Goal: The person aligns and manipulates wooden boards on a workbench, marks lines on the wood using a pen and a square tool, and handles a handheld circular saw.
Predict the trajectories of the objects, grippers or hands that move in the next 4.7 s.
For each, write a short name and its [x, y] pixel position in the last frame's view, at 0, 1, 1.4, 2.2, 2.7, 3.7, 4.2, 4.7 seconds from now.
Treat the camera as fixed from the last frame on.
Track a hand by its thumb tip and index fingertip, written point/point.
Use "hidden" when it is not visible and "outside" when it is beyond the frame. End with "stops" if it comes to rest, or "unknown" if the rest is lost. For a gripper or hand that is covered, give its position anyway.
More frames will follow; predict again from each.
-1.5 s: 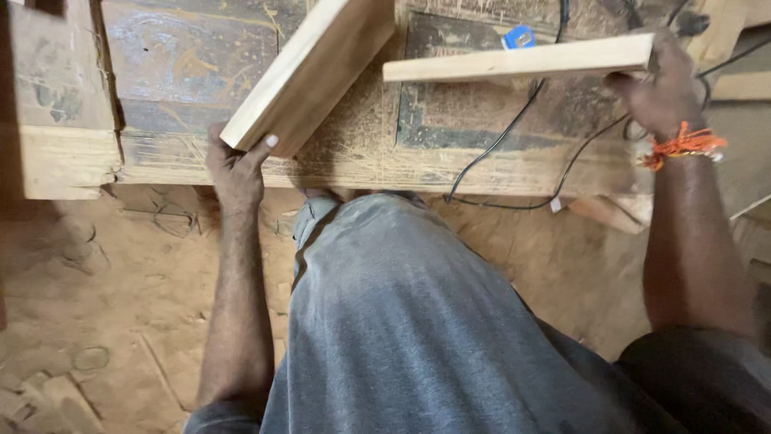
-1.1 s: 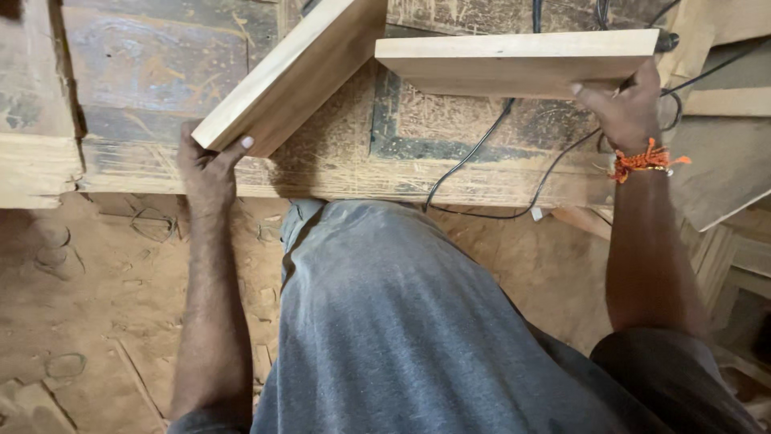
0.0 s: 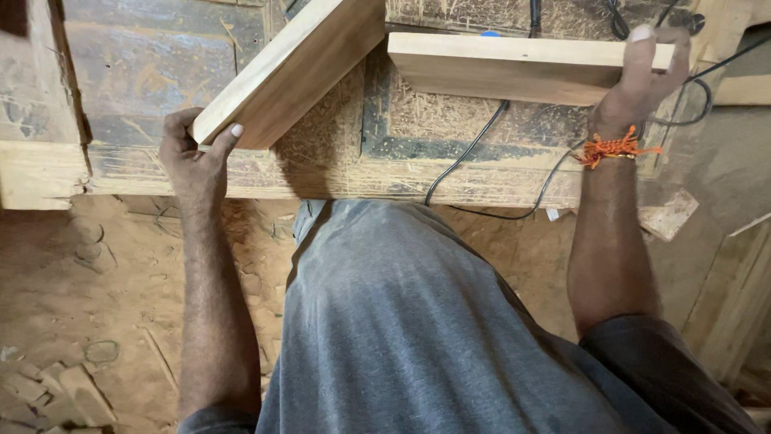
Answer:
wide wooden board with dark grain: [295, 70] [281, 82] [268, 85] hidden hidden [271, 105] [309, 84] [307, 79]
wide pale wooden board: [524, 65] [392, 124] [394, 128] [284, 101] [283, 102] [269, 130] [343, 144] [449, 190]
left hand: [237, 130]/[206, 116] [231, 130]/[204, 114] [217, 124]/[198, 105] [220, 134]/[209, 116] [204, 134]/[209, 118] [208, 104]/[208, 66] [231, 62]/[236, 41] [245, 40]/[230, 9]
right hand: [642, 37]/[649, 42] [419, 203]/[416, 192] [409, 171]/[415, 165] [315, 124]/[349, 136] [317, 130]/[332, 126] [341, 169]/[320, 136] [379, 167]/[369, 151] [475, 241]/[484, 232]

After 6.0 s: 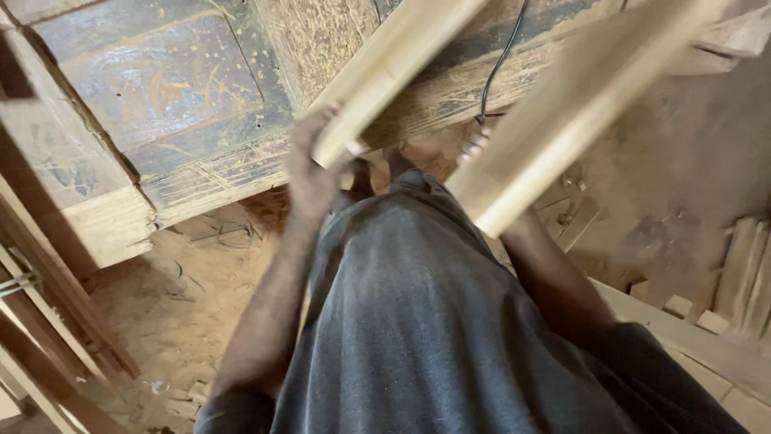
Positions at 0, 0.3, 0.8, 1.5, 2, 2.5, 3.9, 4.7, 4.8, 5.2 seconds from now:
wide wooden board with dark grain: [398, 66] [335, 33] [322, 24] outside outside outside outside outside outside outside
wide pale wooden board: [578, 108] [436, 79] [367, 49] outside [408, 7] outside [394, 9] outside [396, 6] [396, 6]
left hand: [358, 143]/[335, 118] [297, 77]/[267, 65] [295, 117]/[282, 61] [314, 77]/[292, 29] [321, 87]/[307, 72] [265, 31]/[261, 7] [280, 67]/[250, 49] [272, 47]/[262, 34] [272, 45]/[261, 32] [276, 42]/[244, 14]
right hand: [507, 140]/[492, 138] [439, 91]/[411, 85] [402, 52]/[354, 44] outside outside outside outside outside outside outside

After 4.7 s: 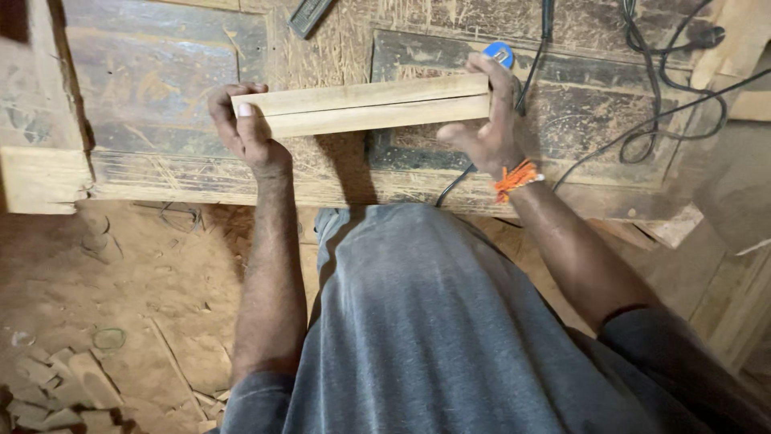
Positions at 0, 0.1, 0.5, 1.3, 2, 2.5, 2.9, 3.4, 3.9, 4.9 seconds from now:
wide wooden board with dark grain: [361, 94] [360, 94] [359, 95] [362, 87] [362, 94] [367, 97] [371, 100] [387, 101] [379, 99] [368, 88]
wide pale wooden board: [364, 117] [362, 116] [361, 117] [364, 111] [364, 116] [370, 121] [373, 123] [392, 126] [383, 124] [372, 111]
long narrow wooden strip: outside outside outside outside outside outside outside outside outside [371, 74]
left hand: [245, 107]/[243, 92] [245, 106]/[242, 90] [247, 106]/[231, 73] [283, 109]/[234, 62] [387, 133]/[358, 75] [379, 138]/[361, 79] [370, 133]/[361, 71] outside outside [382, 136]/[347, 66]
right hand: [441, 131]/[482, 60] [444, 133]/[462, 70] [440, 130]/[467, 62] [434, 127]/[465, 67] [439, 137]/[469, 54] [386, 137]/[383, 75] [390, 141]/[386, 82] [404, 142]/[405, 88] [406, 138]/[401, 82] [418, 122]/[406, 75]

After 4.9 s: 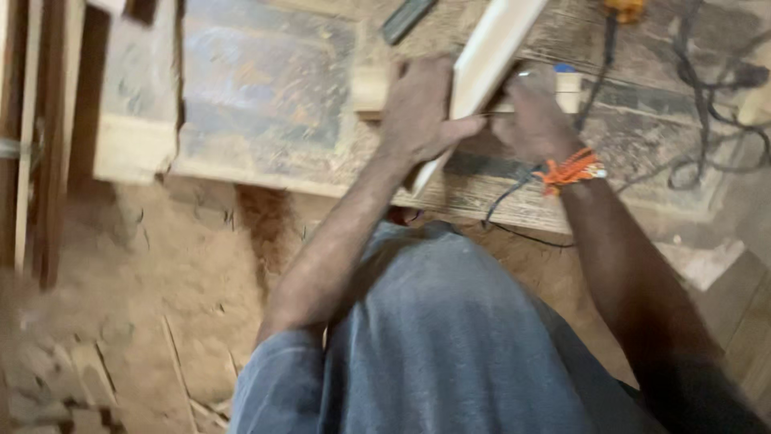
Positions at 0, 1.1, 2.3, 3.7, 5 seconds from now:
wide wooden board with dark grain: [464, 82] [469, 76] [445, 78] [444, 80] [451, 76]
wide pale wooden board: [464, 104] [468, 97] [442, 102] [445, 102] [453, 97]
long narrow wooden strip: [484, 63] [631, 142] [606, 154] stops
left hand: [489, 118]/[454, 59] [495, 131]/[469, 41] [444, 121]/[425, 57] [385, 139]/[335, 109] [386, 121]/[352, 61]
right hand: [497, 121]/[492, 77] [674, 87]/[702, 50] [477, 125]/[506, 89] [508, 122]/[528, 72] [518, 121]/[539, 77]

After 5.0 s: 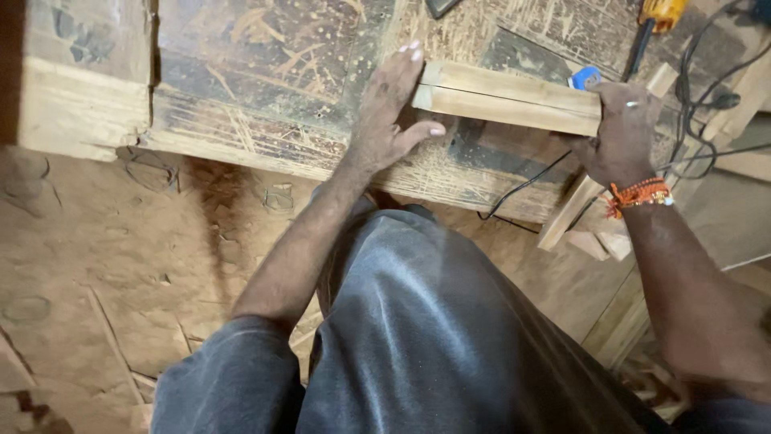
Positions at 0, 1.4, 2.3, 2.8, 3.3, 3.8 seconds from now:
wide wooden board with dark grain: [512, 86] [540, 92] [499, 78] [487, 85] [519, 100] [509, 133]
wide pale wooden board: [510, 110] [530, 115] [488, 106] [478, 112] [517, 130] [522, 178]
left hand: [439, 129]/[414, 56] [454, 124]/[440, 56] [435, 122]/[430, 52] [440, 126]/[428, 54] [453, 123]/[441, 73] [365, 79]/[380, 100]
right hand: [558, 137]/[593, 98] [611, 125]/[587, 119] [516, 130]/[551, 105] [585, 122]/[538, 117] [583, 117]/[561, 119] [591, 117]/[575, 125]

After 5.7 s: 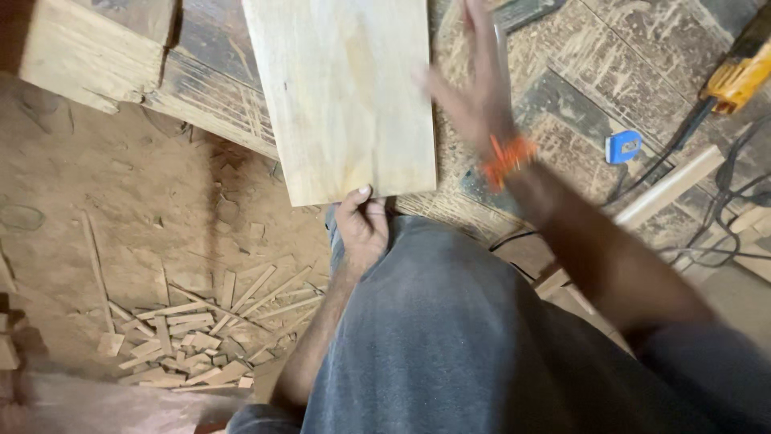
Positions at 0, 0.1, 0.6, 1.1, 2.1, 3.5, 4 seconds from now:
wide wooden board with dark grain: [349, 90] [355, 93] [425, 98] [424, 111] [393, 136] [399, 131] [402, 142]
left hand: [364, 190]/[365, 182] [380, 185]/[383, 176] [402, 153]/[379, 141] [355, 90]/[322, 103] [323, 217]/[312, 194] [337, 226]/[307, 194] [322, 158]/[309, 150]
right hand: [431, 98]/[480, 33] [435, 140]/[463, 96] [506, 140]/[514, 126] [508, 140]/[513, 120] [474, 153]/[492, 133] [488, 140]/[489, 137] [481, 145]/[494, 136]

